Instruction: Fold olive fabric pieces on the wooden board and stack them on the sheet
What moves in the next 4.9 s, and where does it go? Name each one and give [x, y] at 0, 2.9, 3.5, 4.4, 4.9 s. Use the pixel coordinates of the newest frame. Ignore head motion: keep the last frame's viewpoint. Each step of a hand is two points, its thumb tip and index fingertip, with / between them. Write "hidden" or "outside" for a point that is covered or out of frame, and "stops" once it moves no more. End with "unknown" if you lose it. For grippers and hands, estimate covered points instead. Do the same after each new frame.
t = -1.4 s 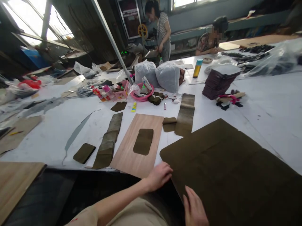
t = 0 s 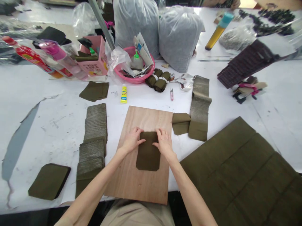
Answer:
small stack of olive fabric pieces: [149, 151] [151, 169] [147, 176] [147, 166] [145, 158]
left hand: [144, 140]/[144, 133] [150, 157]/[149, 157] [148, 160]/[147, 155] [145, 156]/[145, 152] [141, 151]/[138, 141]
right hand: [155, 142]/[155, 131] [154, 163]/[154, 159] [153, 159]/[152, 155] [148, 159]/[150, 155] [153, 151]/[161, 144]

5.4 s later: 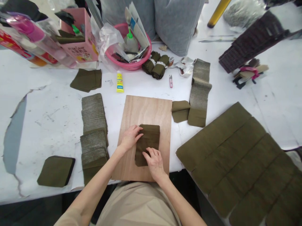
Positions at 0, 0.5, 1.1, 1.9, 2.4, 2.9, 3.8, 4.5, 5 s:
left hand: [142, 134]/[143, 130] [142, 134]/[142, 130] [140, 147]/[141, 143] [140, 144]/[138, 145] [140, 142]/[138, 144] [140, 141]/[138, 144] [140, 142]/[139, 140] stops
right hand: [147, 156]/[142, 152] [148, 156]/[144, 150] [153, 147]/[152, 145] [155, 146]/[154, 146] [155, 145]/[155, 146] [157, 145]/[157, 147] [154, 142]/[160, 131] [152, 141]/[155, 140] [152, 138]/[157, 134]

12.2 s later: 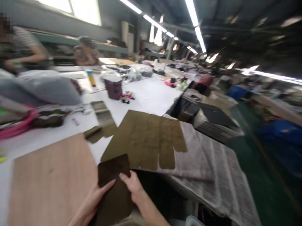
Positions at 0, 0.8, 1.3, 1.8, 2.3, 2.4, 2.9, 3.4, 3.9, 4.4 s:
small stack of olive fabric pieces: [115, 190] [65, 192] [63, 193] [57, 183] [58, 183] [59, 184] [57, 184] [57, 184] [56, 181] [62, 186]
left hand: [113, 179]/[114, 175] [62, 187]/[65, 181] [57, 182]/[61, 180] [50, 183]/[43, 180] [50, 188]/[46, 184] [50, 188]/[48, 183] [51, 188]/[53, 184] [51, 186]/[53, 188] [49, 190]/[55, 187] [53, 194]/[55, 193]
right hand: [120, 174]/[119, 171] [69, 182]/[74, 178] [69, 177]/[72, 176] [67, 176]/[72, 166] [67, 178]/[65, 174] [67, 179]/[65, 174] [62, 180]/[60, 181] [64, 177]/[66, 176] [62, 180]/[60, 182] [72, 182]/[75, 180]

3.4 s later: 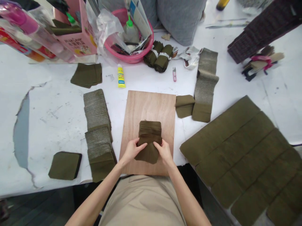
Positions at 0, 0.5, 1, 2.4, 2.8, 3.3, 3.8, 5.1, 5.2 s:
right hand: [155, 142]/[154, 139] [154, 146]/[151, 144] [156, 148]/[157, 145] [158, 144]/[158, 147] [158, 144]/[159, 147] [159, 145]/[160, 146] [159, 145]/[161, 142] stops

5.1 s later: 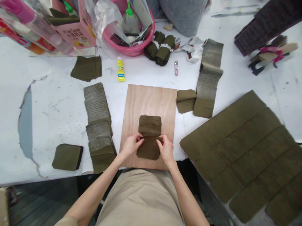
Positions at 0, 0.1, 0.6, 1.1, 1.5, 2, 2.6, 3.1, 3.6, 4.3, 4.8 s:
left hand: [143, 139]/[142, 139] [143, 139]/[141, 139] [143, 145]/[138, 150] [142, 144]/[136, 150] [142, 144]/[137, 150] [143, 144]/[138, 150] [143, 144]/[138, 150] [143, 144]/[139, 150] [144, 142]/[152, 135] [144, 148]/[143, 150] [144, 148]/[140, 152]
right hand: [159, 140]/[159, 138] [159, 140]/[159, 138] [159, 140]/[159, 137] [159, 140]/[159, 137] [159, 140]/[160, 137] [160, 139]/[162, 137] [161, 140]/[162, 138] [160, 139]/[161, 138] [160, 145]/[159, 146] [159, 143]/[159, 138] [158, 143]/[160, 138]

